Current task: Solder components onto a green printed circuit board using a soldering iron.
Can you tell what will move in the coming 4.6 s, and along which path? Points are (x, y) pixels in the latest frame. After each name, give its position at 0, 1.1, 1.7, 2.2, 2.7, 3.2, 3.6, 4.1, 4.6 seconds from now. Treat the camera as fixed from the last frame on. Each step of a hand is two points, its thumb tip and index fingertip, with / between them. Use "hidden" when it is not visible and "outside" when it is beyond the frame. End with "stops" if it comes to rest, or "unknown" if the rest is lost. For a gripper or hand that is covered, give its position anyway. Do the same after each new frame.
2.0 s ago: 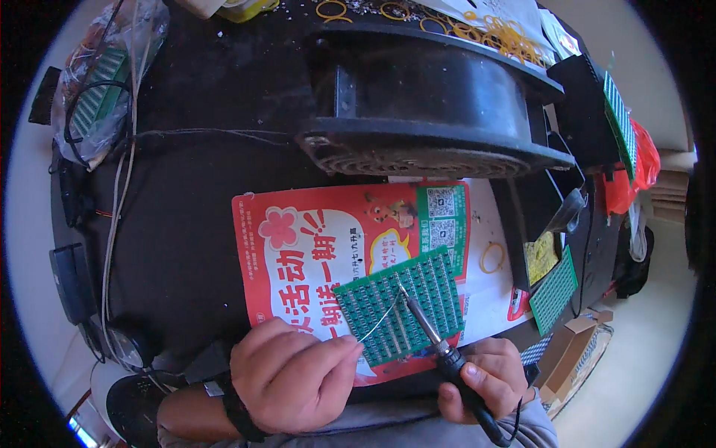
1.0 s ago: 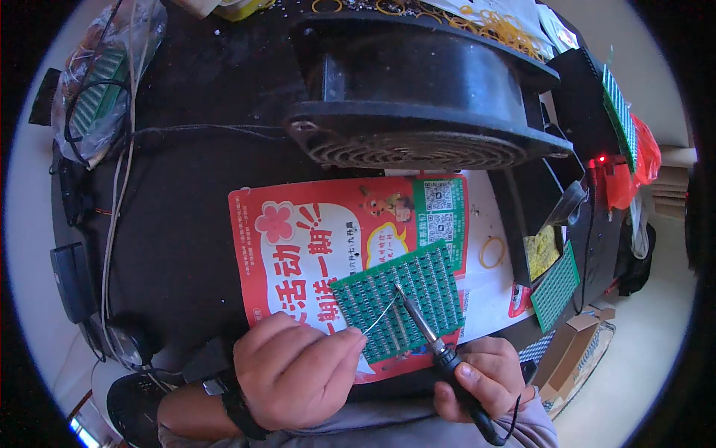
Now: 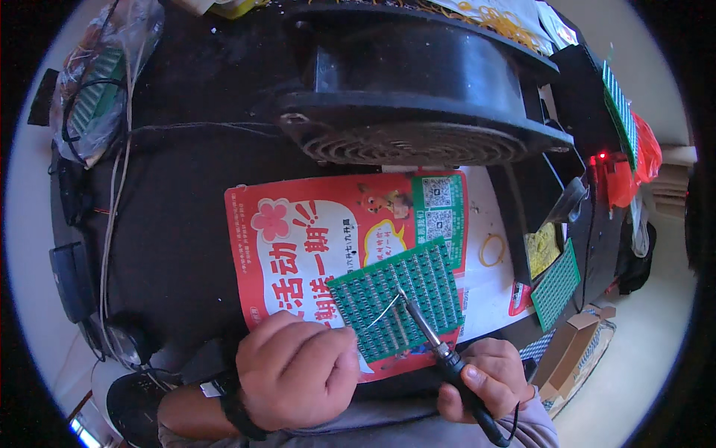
thin silver solder wire: (378, 318) (385, 321) (384, 323) (368, 323) (385, 331) (386, 331) (389, 331) (392, 327) (393, 323)
left hand: (346, 341)/(350, 336) (348, 345)/(357, 336) (347, 343)/(354, 336) (326, 347)/(330, 335) (339, 354)/(354, 350) (345, 352)/(356, 350) (352, 350)/(361, 342) stops
right hand: (441, 383)/(467, 370) (439, 386)/(463, 375) (439, 386)/(463, 376) (440, 386)/(464, 376) (440, 389)/(463, 379) stops

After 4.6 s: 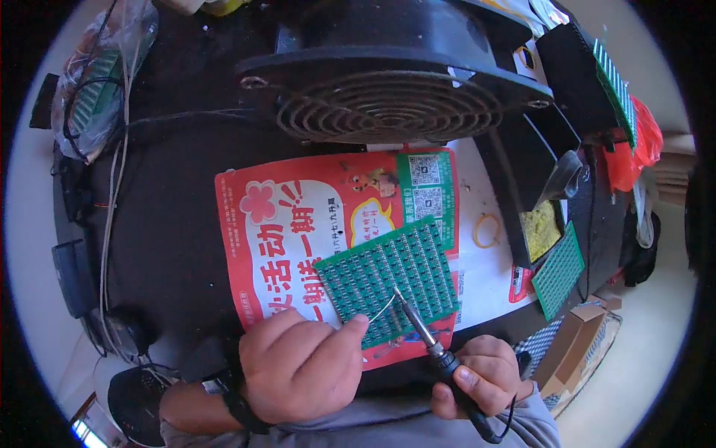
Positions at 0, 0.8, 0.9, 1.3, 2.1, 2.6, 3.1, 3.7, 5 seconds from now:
soldering iron with black handle: (445, 361) (451, 366) (449, 366) (447, 362) (449, 369) (451, 374) stops
thin silver solder wire: (383, 309) (380, 339) (375, 329) (375, 323) (384, 324) (387, 330) (389, 329) (392, 330) (398, 331)
left hand: (343, 333)/(351, 329) (322, 361)/(333, 359) (330, 351)/(337, 350) (334, 343)/(340, 347) (347, 344)/(349, 349) (355, 347)/(362, 348) (356, 350)/(364, 349) (360, 352)/(366, 345) (357, 353)/(376, 340)
right hand: (433, 381)/(456, 373) (441, 387)/(464, 376) (440, 387)/(465, 376) (437, 383)/(462, 373) (439, 388)/(461, 378) (440, 390)/(463, 382) (441, 392)/(465, 383) stops

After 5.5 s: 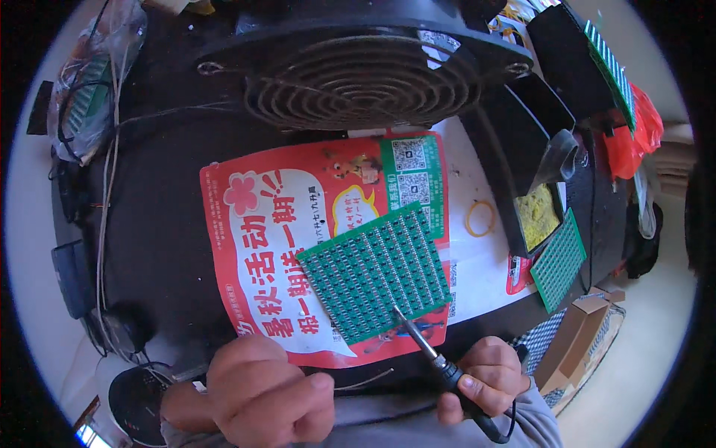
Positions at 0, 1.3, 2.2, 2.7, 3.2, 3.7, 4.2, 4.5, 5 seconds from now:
soldering iron with black handle: (447, 371) (451, 372) (451, 374) (455, 379) (459, 378) (463, 378) (485, 366) (482, 366) (494, 365)
thin silver solder wire: (365, 382) (383, 363) (381, 328) (386, 337) (388, 337) (387, 337) (369, 331) (367, 319) (363, 312)
left hand: (323, 373)/(329, 378) (341, 377)/(352, 372) (344, 349)/(350, 350) (354, 354)/(360, 350) (351, 355)/(362, 352) (352, 355)/(362, 350) (331, 340)/(329, 337) (318, 332)/(312, 323) (229, 348)/(211, 330)
right hand: (440, 392)/(462, 383) (440, 393)/(463, 383) (441, 393)/(464, 384) (451, 398)/(471, 387) (454, 400)/(474, 386) (461, 397)/(480, 381) (499, 391)/(509, 366) (496, 385)/(507, 361) (522, 387)/(527, 361)

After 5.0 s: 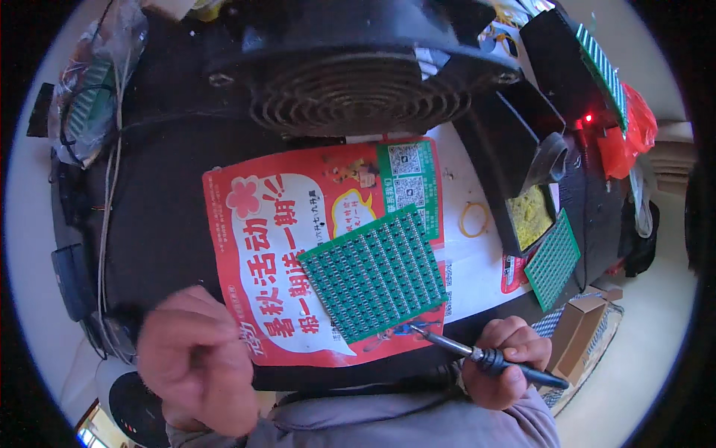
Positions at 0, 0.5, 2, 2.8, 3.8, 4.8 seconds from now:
soldering iron with black handle: (488, 358) (587, 260) (434, 330) (426, 331) (423, 336) (427, 344)
thin silver solder wire: (359, 307) (354, 298) (318, 293) (332, 282) (338, 284) (344, 282)
left hand: (234, 342)/(217, 326) (278, 314)/(273, 302) (286, 314)/(282, 314) (297, 310)/(295, 307) (309, 313)/(308, 309) (316, 309)/(315, 302)
right hand: (516, 379)/(520, 353) (556, 269)/(585, 244) (422, 354)/(455, 323) (417, 352)/(445, 330) (415, 353)/(441, 344) (418, 362)/(442, 353)

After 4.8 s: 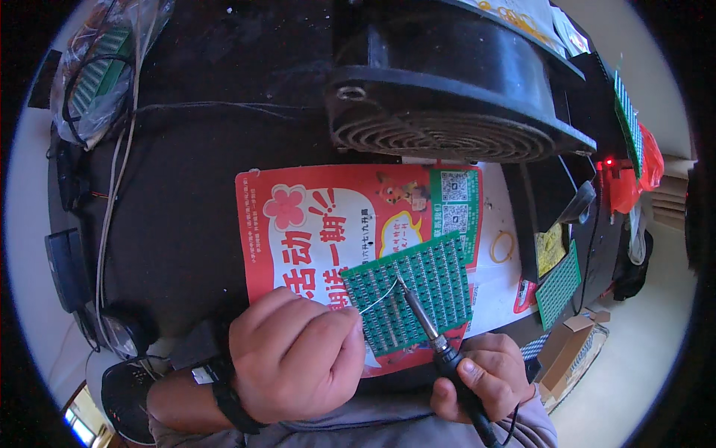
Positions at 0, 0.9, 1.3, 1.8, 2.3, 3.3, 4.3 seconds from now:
left hand: (346, 322)/(352, 319) (348, 319)/(355, 317) (350, 319)/(359, 319) (352, 316)/(361, 313) (338, 329)/(338, 315) (342, 327)/(351, 325) (351, 325)/(356, 322)

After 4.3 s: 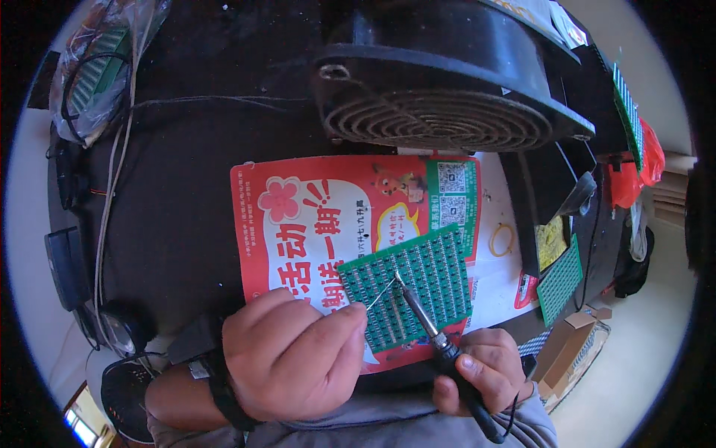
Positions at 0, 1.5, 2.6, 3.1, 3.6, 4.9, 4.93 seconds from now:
soldering iron with black handle: (447, 354) (450, 361) (452, 363) (447, 364) (449, 366) (584, 342) (598, 328)
thin silver solder wire: (381, 293) (387, 306) (386, 313) (387, 317) (392, 317) (375, 398) (348, 398)
left hand: (347, 320)/(353, 316) (353, 328)/(362, 325) (349, 329)/(357, 332) (352, 335)/(360, 337) (358, 335)/(364, 333) (308, 405)/(303, 399) (305, 405)/(300, 400)
right hand: (434, 373)/(461, 360) (440, 381)/(463, 369) (444, 383)/(466, 371) (441, 384)/(464, 373) (440, 388)/(462, 377) (559, 367)/(591, 343) (576, 352)/(605, 329)

